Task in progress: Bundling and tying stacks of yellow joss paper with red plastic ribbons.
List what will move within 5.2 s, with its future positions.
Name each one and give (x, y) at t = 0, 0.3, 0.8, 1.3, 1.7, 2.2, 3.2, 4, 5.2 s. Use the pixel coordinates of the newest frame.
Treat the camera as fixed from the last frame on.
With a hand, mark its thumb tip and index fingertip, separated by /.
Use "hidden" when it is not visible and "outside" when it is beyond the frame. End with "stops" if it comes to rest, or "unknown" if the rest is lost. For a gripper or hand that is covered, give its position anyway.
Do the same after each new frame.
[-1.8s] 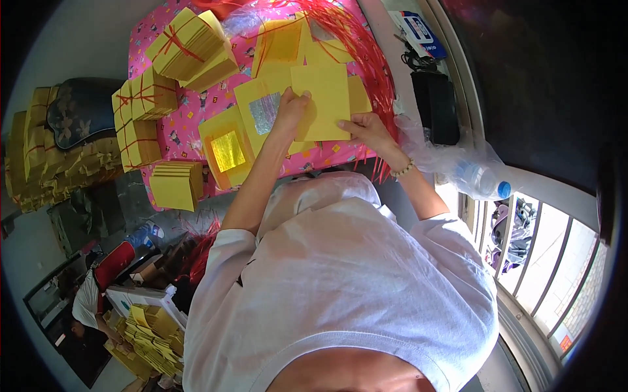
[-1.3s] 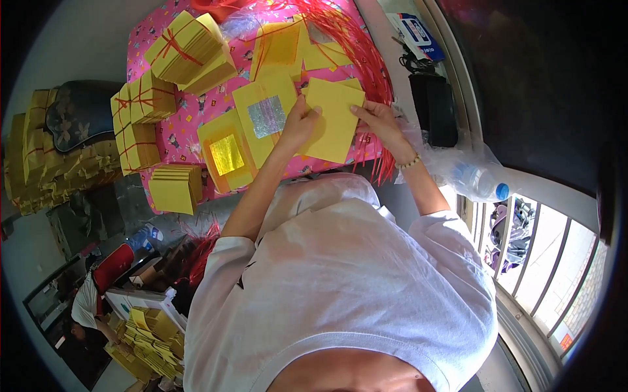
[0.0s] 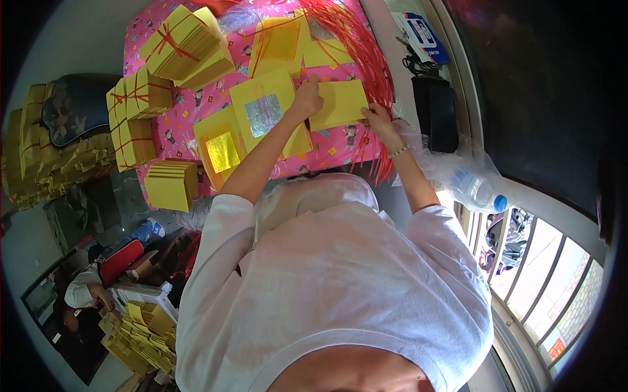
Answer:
yellow joss paper with silver foil: (338, 103) (336, 103) (336, 103) (311, 118) stops
left hand: (321, 101)/(316, 83) (320, 103)/(315, 85) (320, 98)/(323, 81) (277, 152)/(275, 139) (276, 162)/(273, 148) (275, 162)/(272, 150) (272, 155)/(268, 153) (275, 156)/(274, 144) (270, 122)/(259, 103)
right hand: (360, 108)/(360, 108) (360, 110)/(362, 110) (362, 110)/(370, 99) (322, 129)/(320, 116) (309, 151)/(302, 137) (308, 152)/(303, 138) (299, 142)/(303, 140) (295, 139)/(298, 134) (283, 130)/(279, 103)

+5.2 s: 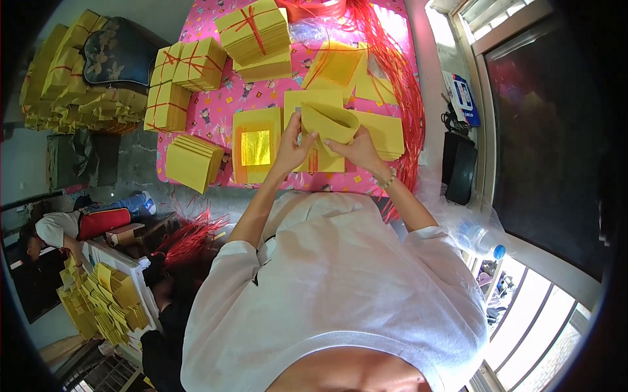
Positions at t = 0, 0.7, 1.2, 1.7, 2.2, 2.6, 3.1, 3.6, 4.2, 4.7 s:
yellow joss paper with silver foil: (329, 124) (337, 129) (341, 129) (349, 134) (348, 135) (343, 134) (341, 141) (338, 144) (342, 139) (349, 131)
left hand: (316, 133)/(313, 113) (329, 123)/(327, 107) (334, 120)/(335, 108) (339, 130)/(337, 112) (338, 130)/(336, 111) (334, 125)/(332, 106) (331, 128)/(330, 109) (330, 130)/(330, 114) (335, 126)/(336, 112) (342, 116)/(344, 107)
right hand: (327, 144)/(330, 119) (343, 122)/(343, 109) (348, 120)/(344, 112) (350, 134)/(354, 114) (351, 138)/(353, 117) (356, 122)/(351, 116) (366, 113)/(359, 112) (358, 135)/(352, 137) (358, 146)/(353, 150) (362, 146)/(358, 151)

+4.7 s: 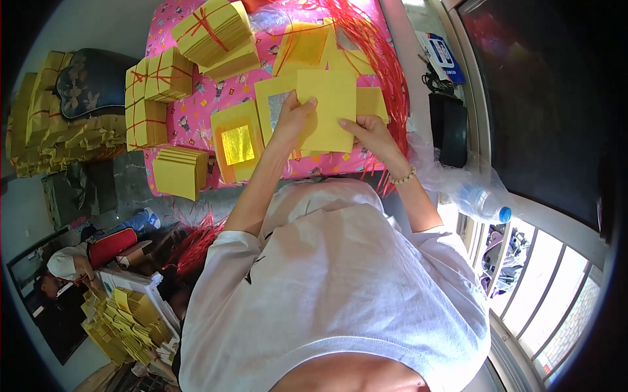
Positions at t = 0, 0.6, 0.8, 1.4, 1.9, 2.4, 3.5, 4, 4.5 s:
yellow joss paper with silver foil: (326, 110) (338, 103) (350, 118) (372, 97) (364, 103) (362, 107) (354, 111) stops
left hand: (315, 96)/(317, 87) (318, 93)/(314, 83) (325, 103)/(320, 91) (344, 100)/(335, 88) (341, 105)/(336, 88) (340, 108)/(337, 91) (313, 121)/(316, 106) (297, 158)/(295, 142) (293, 159)/(292, 148)
right hand: (341, 123)/(338, 128) (344, 133)/(340, 133) (357, 123)/(353, 123) (387, 102)/(382, 103) (380, 114)/(379, 116) (379, 118)/(379, 120) (338, 128)/(355, 105) (338, 128)/(343, 108) (324, 152)/(322, 143)

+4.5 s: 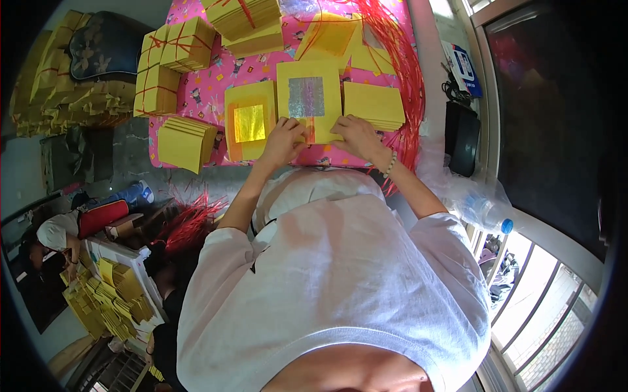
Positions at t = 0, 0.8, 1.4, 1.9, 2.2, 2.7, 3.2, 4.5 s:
yellow joss paper with silver foil: (307, 99) (307, 99) (308, 97) (313, 94) (314, 102) (325, 100) (331, 84) (340, 83)
left hand: (304, 146)/(305, 134) (304, 138)/(301, 135) (311, 139)/(312, 126) (294, 108)/(297, 93) (300, 110)/(302, 94) (312, 104)/(300, 79) (321, 80)/(319, 70) (330, 82)/(323, 63)
right hand: (336, 143)/(336, 133) (335, 133)/(339, 132) (333, 127)/(339, 124) (319, 114)/(336, 82) (318, 115)/(323, 85) (329, 106)/(328, 92) (345, 70)/(334, 69) (352, 75)/(346, 71)

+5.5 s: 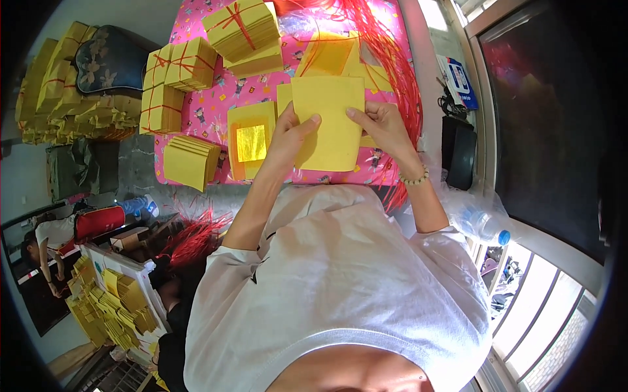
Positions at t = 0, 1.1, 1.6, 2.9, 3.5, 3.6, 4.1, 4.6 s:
yellow joss paper with silver foil: (328, 122) (340, 111) (354, 99) (377, 121) stops
left hand: (320, 115)/(319, 96) (325, 101)/(322, 84) (334, 92)/(331, 75) (349, 114)/(351, 99) (349, 118)/(353, 102) (350, 114)/(356, 98) (325, 119)/(331, 106) (309, 160)/(307, 146)
right hand: (349, 113)/(342, 111) (356, 130)/(353, 132) (368, 135)/(363, 136) (386, 133)/(389, 133) (379, 131)/(388, 119) (378, 134)/(384, 122) (381, 124)/(386, 115) (342, 155)/(341, 143)

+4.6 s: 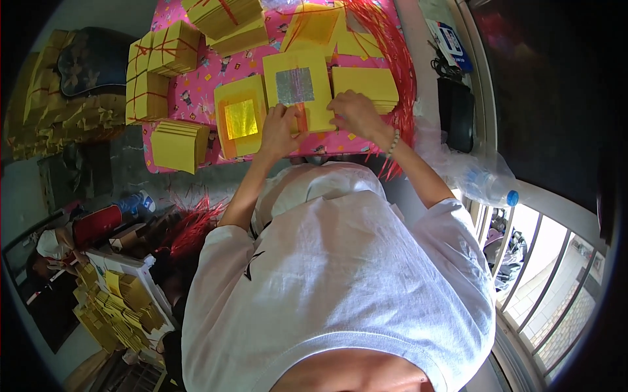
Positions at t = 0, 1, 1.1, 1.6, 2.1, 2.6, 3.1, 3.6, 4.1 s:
yellow joss paper with silver foil: (295, 87) (297, 88) (297, 88) (296, 87) (302, 83) (296, 81) (308, 76) (311, 79) (317, 78)
left hand: (301, 131)/(298, 115) (294, 132)/(292, 125) (293, 133)/(291, 125) (297, 134)/(293, 122) (288, 99)/(289, 85) (290, 85)/(288, 66) (295, 77)/(276, 60) (300, 79)/(292, 60) (306, 69)/(300, 53)
right hand: (336, 122)/(334, 110) (324, 120)/(327, 117) (324, 120)/(327, 117) (322, 118)/(326, 115) (317, 88)/(326, 58) (310, 91)/(308, 58) (308, 88)/(308, 69) (311, 81)/(313, 64) (318, 75)/(318, 61)

